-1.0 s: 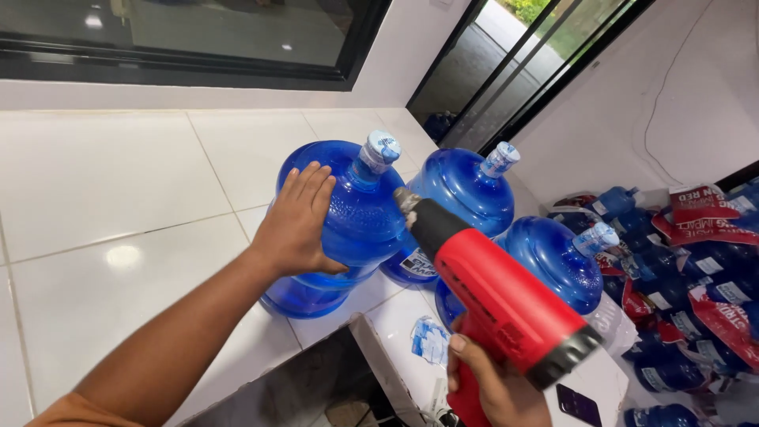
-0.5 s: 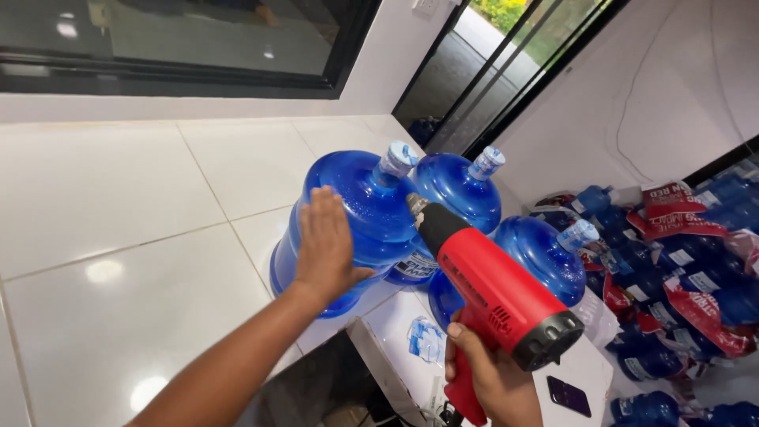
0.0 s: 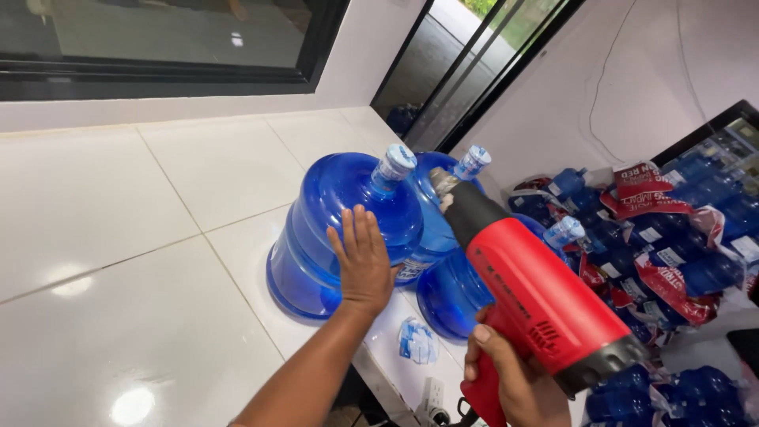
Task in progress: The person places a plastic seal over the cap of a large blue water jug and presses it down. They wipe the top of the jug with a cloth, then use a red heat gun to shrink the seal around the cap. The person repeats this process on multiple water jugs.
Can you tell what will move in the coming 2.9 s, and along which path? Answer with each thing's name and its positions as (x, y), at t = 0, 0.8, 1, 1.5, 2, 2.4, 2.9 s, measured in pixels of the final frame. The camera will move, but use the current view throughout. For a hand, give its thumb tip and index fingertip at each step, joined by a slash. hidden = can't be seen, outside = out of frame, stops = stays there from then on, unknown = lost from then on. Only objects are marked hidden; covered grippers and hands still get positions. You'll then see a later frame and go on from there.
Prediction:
red heat gun: (534, 297) (515, 297) (506, 288) (478, 182) (489, 253) (570, 314) (576, 369)
large blue water jug: (344, 235) (348, 228) (340, 214) (320, 180) (321, 172) (322, 177) (326, 178)
left hand: (401, 268)/(370, 212) (399, 267)/(331, 246) (372, 257)/(308, 213) (295, 196)/(281, 136) (285, 167)/(275, 140) (304, 237)/(271, 213) (345, 309)/(328, 274)
right hand: (477, 324)/(477, 320) (479, 330)/(481, 325) (471, 320)/(471, 314) (441, 211)/(441, 211) (445, 280)/(443, 280) (523, 357)/(509, 342) (532, 388)/(596, 400)

